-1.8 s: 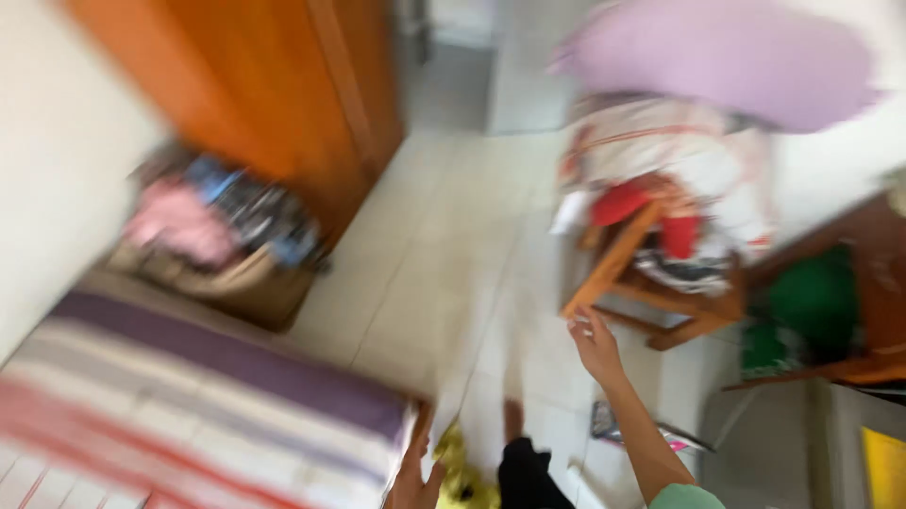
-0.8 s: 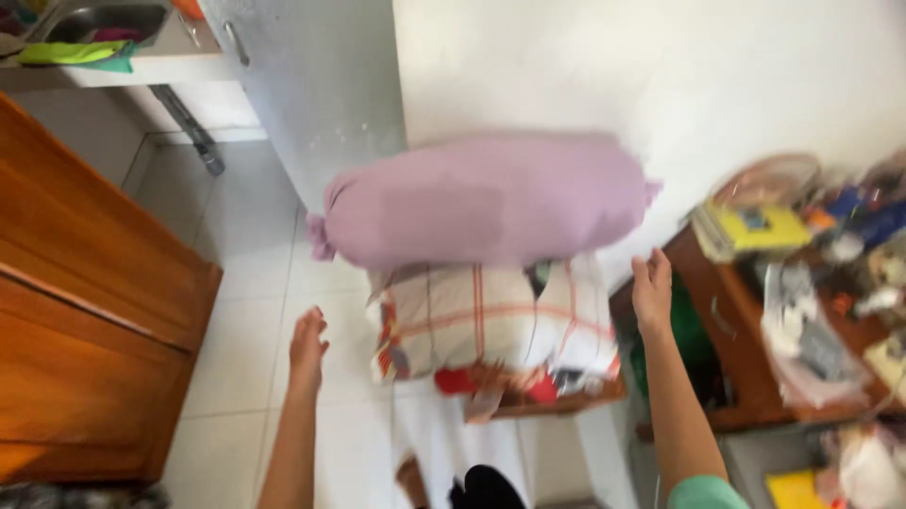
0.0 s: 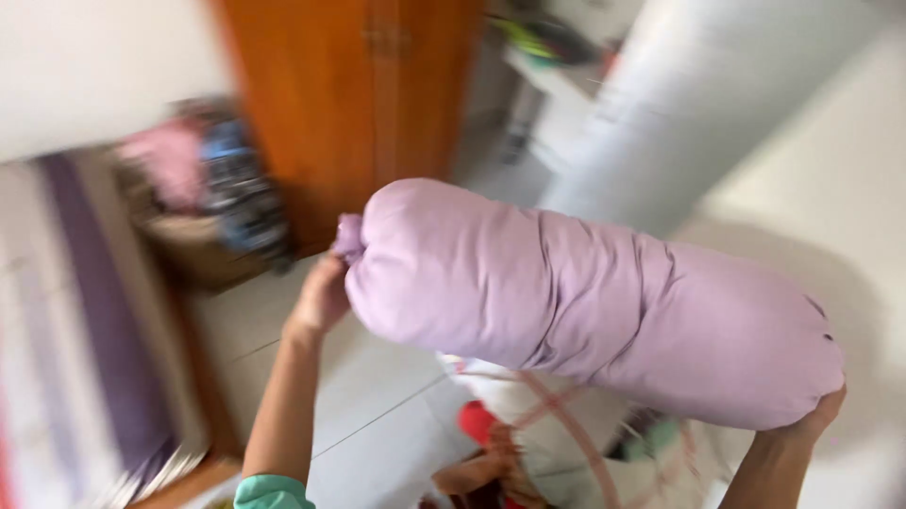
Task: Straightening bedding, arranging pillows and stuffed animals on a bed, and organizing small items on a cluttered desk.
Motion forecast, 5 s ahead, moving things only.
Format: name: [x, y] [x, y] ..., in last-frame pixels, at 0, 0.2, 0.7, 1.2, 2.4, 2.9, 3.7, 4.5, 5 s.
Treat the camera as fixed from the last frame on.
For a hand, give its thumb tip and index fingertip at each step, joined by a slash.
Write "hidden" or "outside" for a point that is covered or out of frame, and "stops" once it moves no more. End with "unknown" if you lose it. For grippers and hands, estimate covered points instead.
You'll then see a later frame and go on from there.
lilac bolster pillow: [587, 304] [392, 308] outside outside outside hidden hidden hidden hidden
left hand: [350, 274]/[361, 235] [112, 347]/[126, 325] outside outside outside unknown
right hand: [835, 371]/[807, 343] [592, 263]/[595, 250] [252, 303]/[264, 289] outside outside unknown

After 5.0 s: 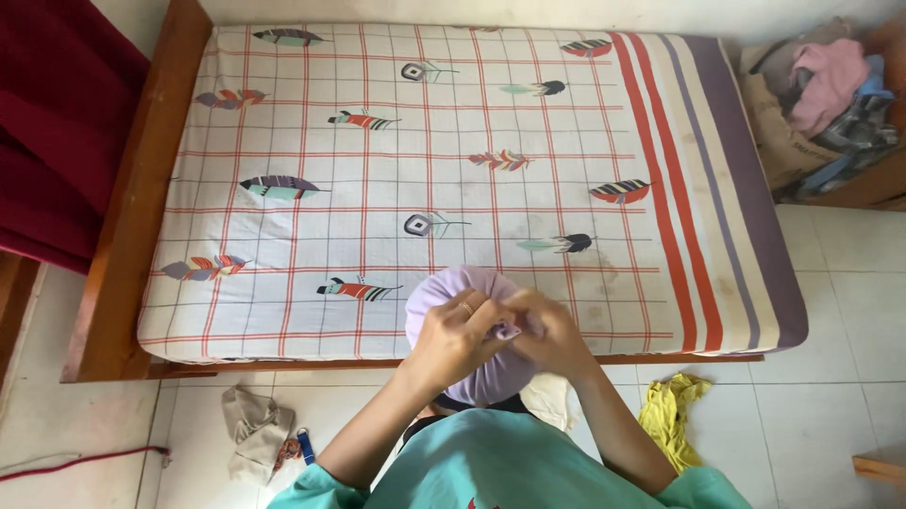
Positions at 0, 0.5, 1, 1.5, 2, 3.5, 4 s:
lilac bolster pillow: [467, 328] [479, 324] [481, 324] [472, 323] [467, 333] [496, 147] [492, 94]
left hand: [509, 335]/[503, 317] [503, 341]/[471, 317] [499, 353]/[490, 338] [504, 352]/[502, 311] [488, 354]/[472, 295] [328, 145]/[322, 133] [420, 259]/[401, 241]
right hand: [508, 334]/[506, 312] [493, 333]/[499, 322] [492, 338]/[492, 327] [477, 347]/[478, 327] [462, 360]/[468, 332] [709, 126]/[682, 125] [578, 278]/[592, 274]

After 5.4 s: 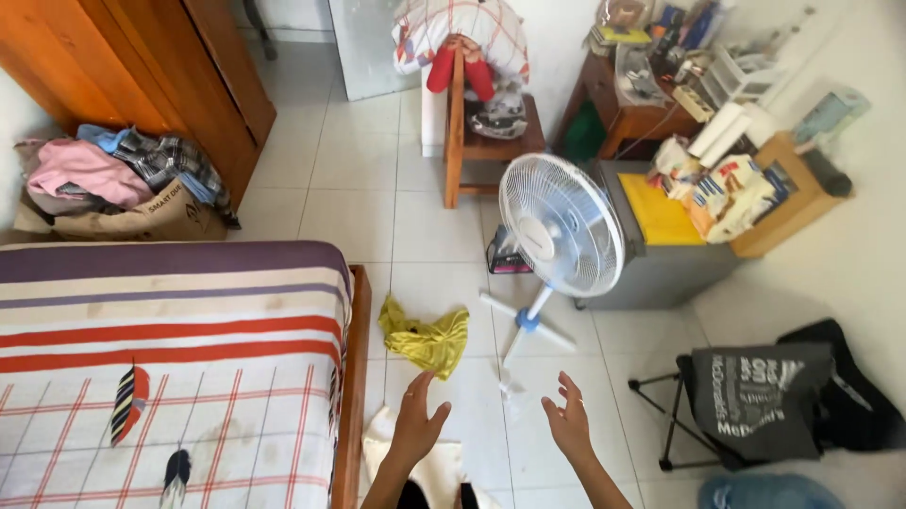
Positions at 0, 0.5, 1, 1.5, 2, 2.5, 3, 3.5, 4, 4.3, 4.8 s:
white plaid pillow with feather print: [460, 24] [460, 24] [460, 24] [460, 24] [460, 24] [461, 25] [466, 59] [486, 26] [403, 49] [391, 55] [396, 120]
left hand: [448, 404]/[432, 370] [413, 295]/[396, 275] [404, 193]/[397, 177] [430, 83]/[423, 72] [449, 17]/[447, 7] [445, 42]/[441, 28] [398, 27]/[395, 48] [385, 42]/[388, 51] [399, 70]/[393, 75] [389, 35]/[399, 51] [408, 121]/[412, 127]
right hand: [543, 398]/[561, 371] [480, 287]/[495, 267] [456, 198]/[472, 185] [466, 79]/[475, 71] [471, 24]/[481, 18] [487, 39]/[488, 29] [530, 57]/[532, 75] [569, 18]/[565, 23] [462, 17]/[458, 24] [312, 50]/[294, 71] [311, 136]/[314, 140]

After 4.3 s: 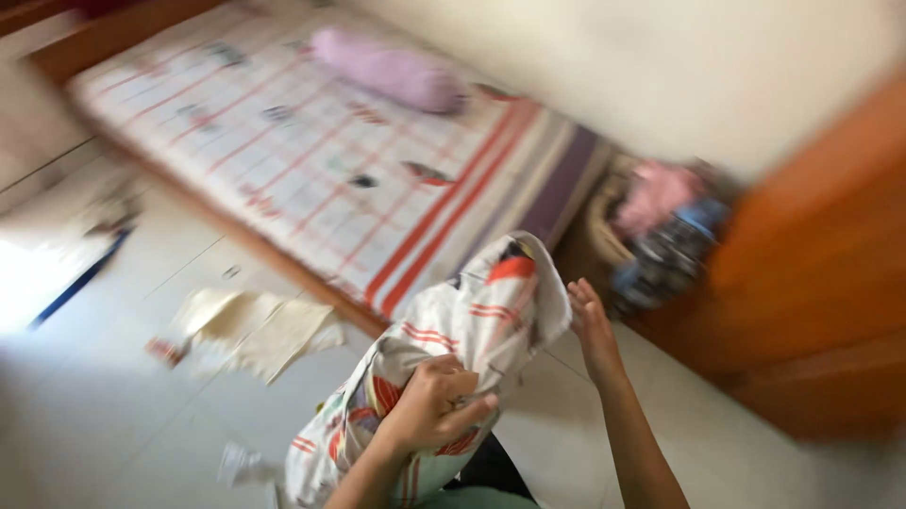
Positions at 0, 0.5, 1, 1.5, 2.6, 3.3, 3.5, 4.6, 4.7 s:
white plaid pillow with feather print: [425, 361] [378, 359] [310, 329] [197, 305] [92, 216] outside outside [163, 84] [163, 84]
left hand: [492, 394]/[453, 400] [343, 355]/[323, 350] [202, 405]/[176, 416] [38, 403]/outside outside outside outside outside outside
right hand: [594, 303]/[582, 281] [418, 235]/[415, 238] [269, 237]/[277, 231] [184, 178]/[192, 178] [74, 65]/[76, 57] [25, 81]/[25, 85] [24, 63]/[21, 67] [35, 129]/[44, 132] [56, 134]/[70, 142]

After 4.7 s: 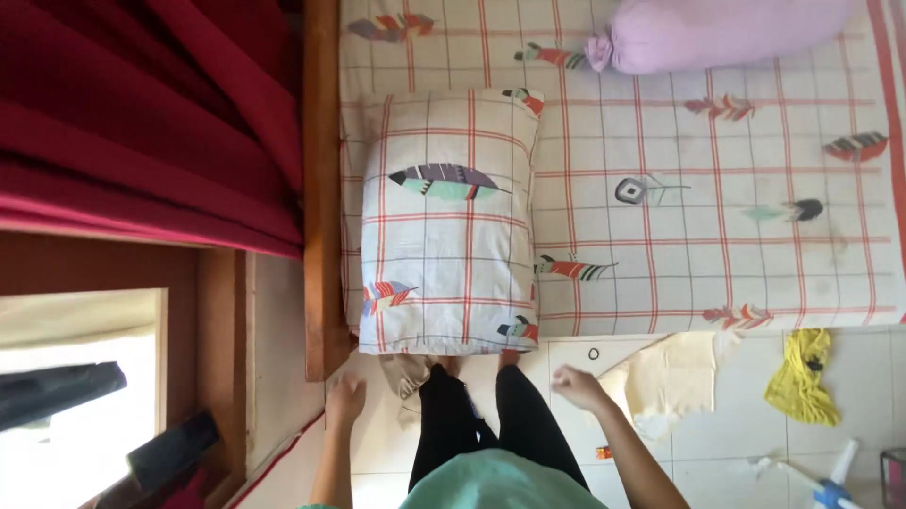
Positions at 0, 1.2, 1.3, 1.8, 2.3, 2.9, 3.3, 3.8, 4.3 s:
white plaid pillow with feather print: [450, 223] [450, 223] [450, 223] [450, 223] [450, 223] [451, 195] [440, 143] [429, 175] [425, 172]
left hand: [366, 374]/[352, 367] [425, 281]/[399, 260] [443, 287]/[422, 265] [462, 314]/[431, 296] [461, 312]/[431, 297] [392, 229]/[394, 231] [362, 199]/[357, 194] [339, 294]/[350, 300] [335, 304]/[340, 302]
right hand: [549, 389]/[556, 383] [484, 272]/[496, 248] [444, 259]/[444, 237] [473, 120]/[473, 125] [418, 135]/[416, 116] [520, 219]/[527, 221] [541, 176]/[545, 185] [507, 296]/[513, 290] [511, 316]/[509, 319]

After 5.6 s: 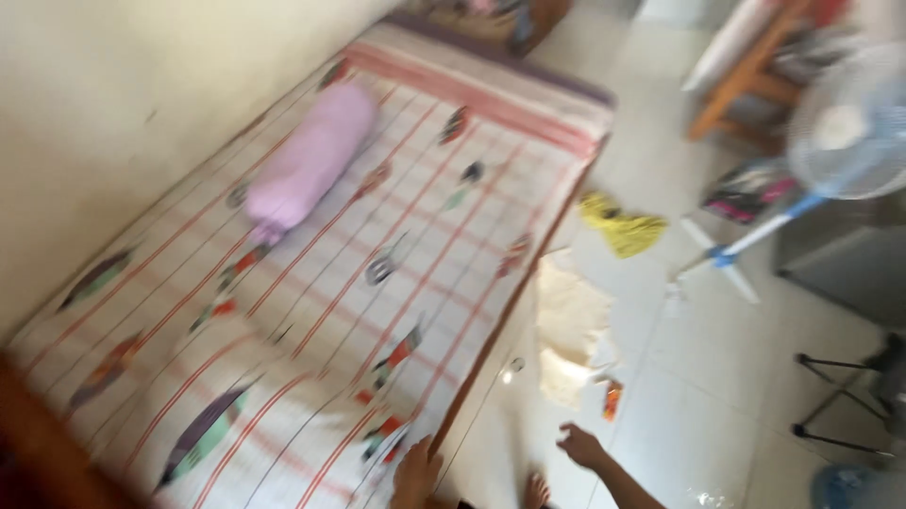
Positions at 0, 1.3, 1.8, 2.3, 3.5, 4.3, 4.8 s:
left hand: [444, 451]/[431, 427] [666, 215]/[670, 189] [740, 129]/[742, 106] [722, 70]/[717, 56] outside outside outside/[657, 10]
right hand: [553, 442]/[558, 426] [733, 266]/[727, 270] [792, 193]/[786, 198] [777, 78]/[771, 79] outside outside outside

